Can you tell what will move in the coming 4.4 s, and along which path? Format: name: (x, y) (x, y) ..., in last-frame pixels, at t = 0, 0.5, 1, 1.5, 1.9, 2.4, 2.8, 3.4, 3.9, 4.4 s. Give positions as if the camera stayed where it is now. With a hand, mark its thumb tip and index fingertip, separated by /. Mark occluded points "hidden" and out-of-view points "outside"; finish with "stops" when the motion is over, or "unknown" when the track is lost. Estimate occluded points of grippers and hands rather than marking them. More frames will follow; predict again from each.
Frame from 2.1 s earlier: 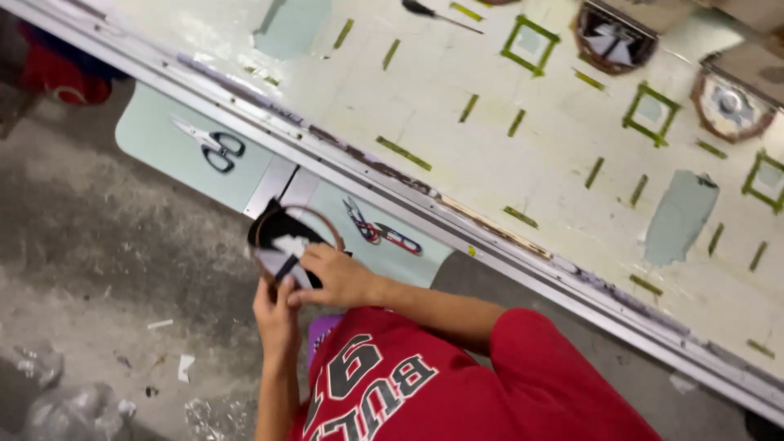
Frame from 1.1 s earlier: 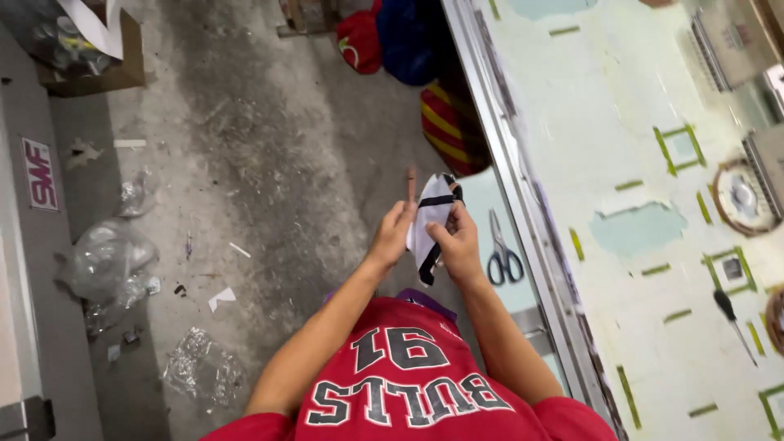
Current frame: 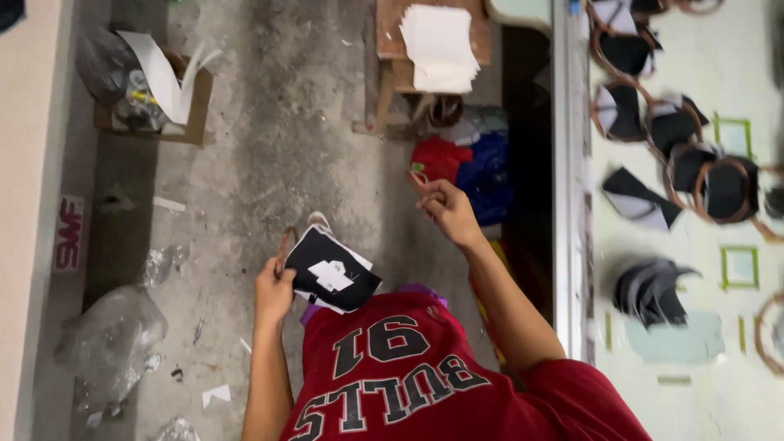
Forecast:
black cap panel with white patch: (331, 273) (248, 62) outside outside outside outside outside outside outside hidden
brown outer embroidery hoop ring: (285, 250) (201, 38) outside outside outside outside outside outside outside outside
brown inner embroidery hoop ring: (421, 185) outside outside outside outside outside outside outside outside outside
left hand: (290, 270)/(289, 266) (202, 35)/(198, 37) outside outside outside outside outside outside outside outside
right hand: (427, 202)/(420, 190) (352, 14)/(353, 4) outside outside outside outside outside outside outside outside

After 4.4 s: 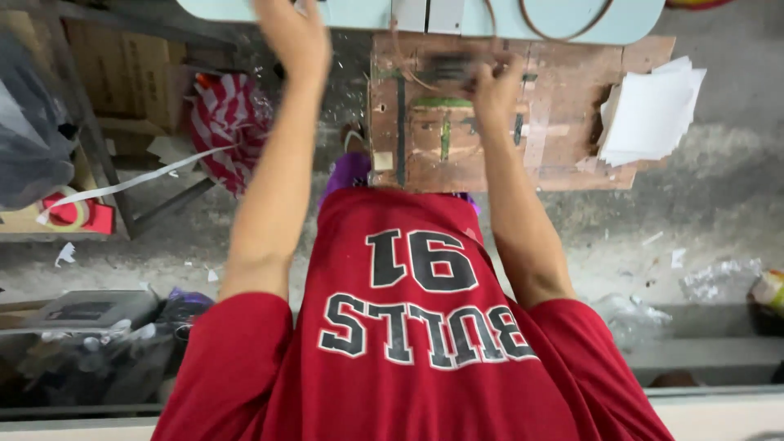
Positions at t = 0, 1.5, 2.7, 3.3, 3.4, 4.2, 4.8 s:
brown outer embroidery hoop ring: (443, 43) (449, 117) stops
left hand: outside (409, 128)/(417, 93) (409, 122)/(404, 110) (435, 159)/(437, 152) (515, 181)/(518, 180) (582, 208)/(582, 209) (692, 175)/(688, 186)
right hand: (482, 70)/(492, 57) (589, 32)/(580, 35) (635, 49)/(636, 40) (722, 141)/(730, 132) outside outside outside

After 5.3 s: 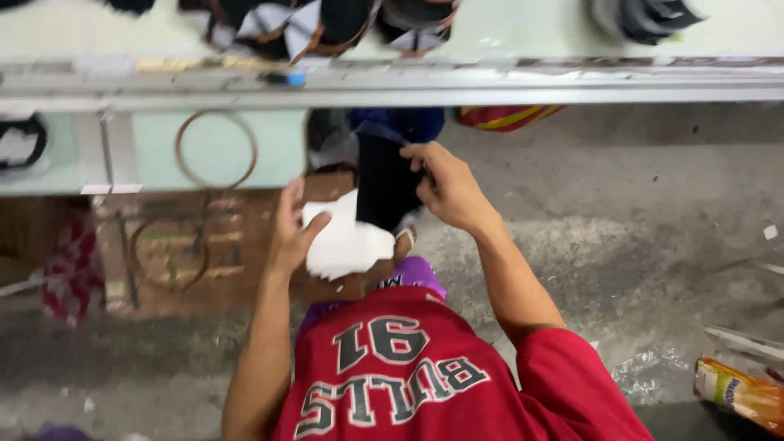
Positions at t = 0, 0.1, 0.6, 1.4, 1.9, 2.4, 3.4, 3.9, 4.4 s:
plain black cap panel: (387, 178) (355, 247) (262, 290) (169, 300) (182, 265) (183, 262) (180, 261) (167, 259) (167, 263)
left hand: (331, 215)/(303, 182) (328, 244)/(310, 207) (226, 284)/(243, 259) (144, 283)/(156, 274) (152, 242)/(146, 243) (159, 239)/(151, 239) (157, 249)/(162, 238) (151, 265)/(161, 241) (164, 283)/(159, 243)
right hand: (427, 175)/(408, 153) (384, 229)/(358, 210) (243, 314)/(266, 267) (155, 302)/(180, 260) (175, 242)/(185, 243) (177, 236)/(187, 241) (174, 233)/(188, 237) (171, 254)/(169, 248) (172, 285)/(160, 249)

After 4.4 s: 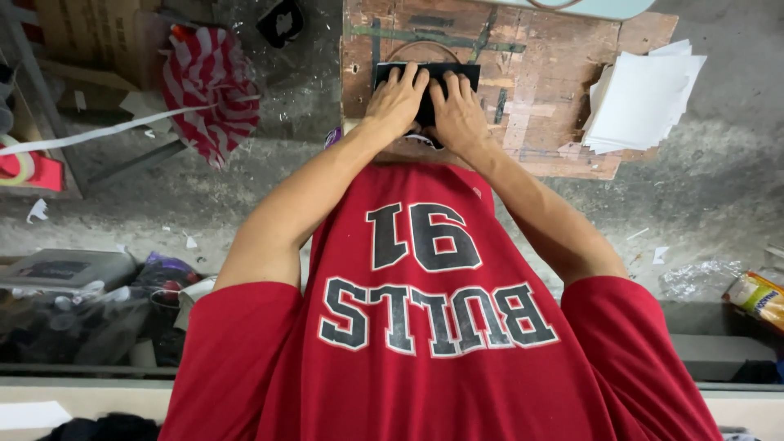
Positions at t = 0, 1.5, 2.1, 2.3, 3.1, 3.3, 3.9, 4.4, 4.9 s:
brown inner embroidery hoop ring: (554, 2) hidden hidden hidden (441, 60) (434, 76) (426, 76) stops
left hand: (412, 124)/(424, 69) (412, 122)/(422, 69) (412, 125)/(423, 68) (413, 125)/(423, 69) (399, 47)/(392, 27) (413, 65)/(402, 26) (409, 70)/(412, 28) (408, 65)/(411, 34) (406, 65)/(410, 42)
right hand: (426, 128)/(433, 78) (424, 126)/(432, 73) (427, 130)/(431, 74) (424, 127)/(431, 71) (492, 72)/(497, 59) (477, 84)/(482, 69) (467, 69)/(459, 19) (462, 71)/(457, 33) (462, 69)/(454, 41)

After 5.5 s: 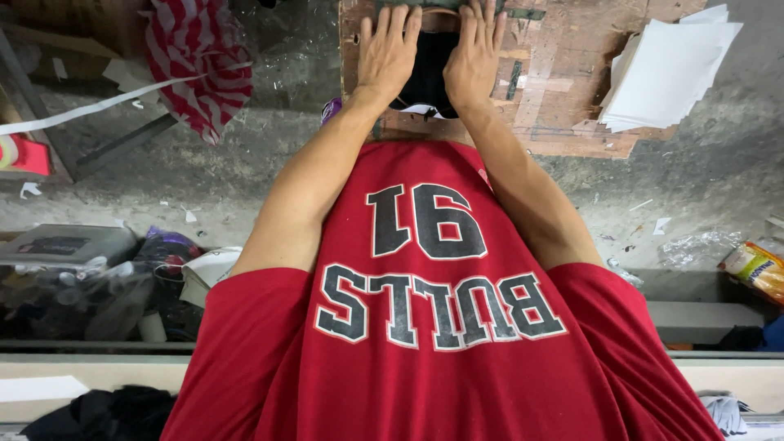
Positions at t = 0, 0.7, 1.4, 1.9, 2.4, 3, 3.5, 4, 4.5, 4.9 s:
left hand: (403, 36)/(415, 7) (406, 35)/outside (410, 32)/outside (407, 33)/outside (423, 36)/outside (410, 28)/(398, 21) (393, 59)/(374, 66) (393, 64)/(373, 54) (416, 114)/(418, 109) (421, 107)/(419, 108)
right hand: (469, 44)/(460, 6) (464, 41)/(454, 4) (461, 42)/(446, 3) (455, 43)/(445, 7) (473, 24)/(477, 11) (456, 23)/(469, 29) (474, 82)/(482, 79) (469, 82)/(483, 67) (437, 118)/(442, 115) (437, 112)/(439, 101)

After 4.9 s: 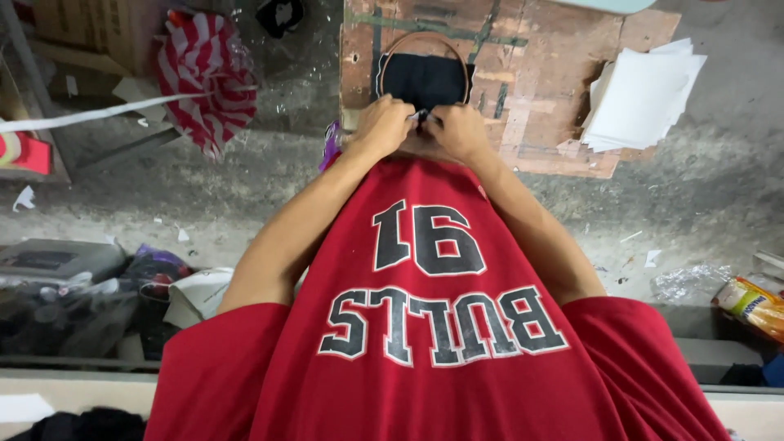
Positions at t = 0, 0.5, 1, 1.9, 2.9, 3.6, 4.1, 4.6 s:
left hand: (414, 117)/(412, 118) (387, 76)/(396, 56) (385, 65)/(386, 42) (389, 61)/(382, 72) (371, 81)/(374, 70) (381, 86)/(378, 91) (370, 98)/(373, 93) (382, 95)/(373, 95)
right hand: (429, 123)/(432, 114) (413, 83)/(433, 26) (378, 97)/(405, 20) (382, 96)/(407, 21) (387, 105)/(407, 22) (390, 96)/(408, 21) (409, 85)/(409, 20) (392, 99)/(408, 22)

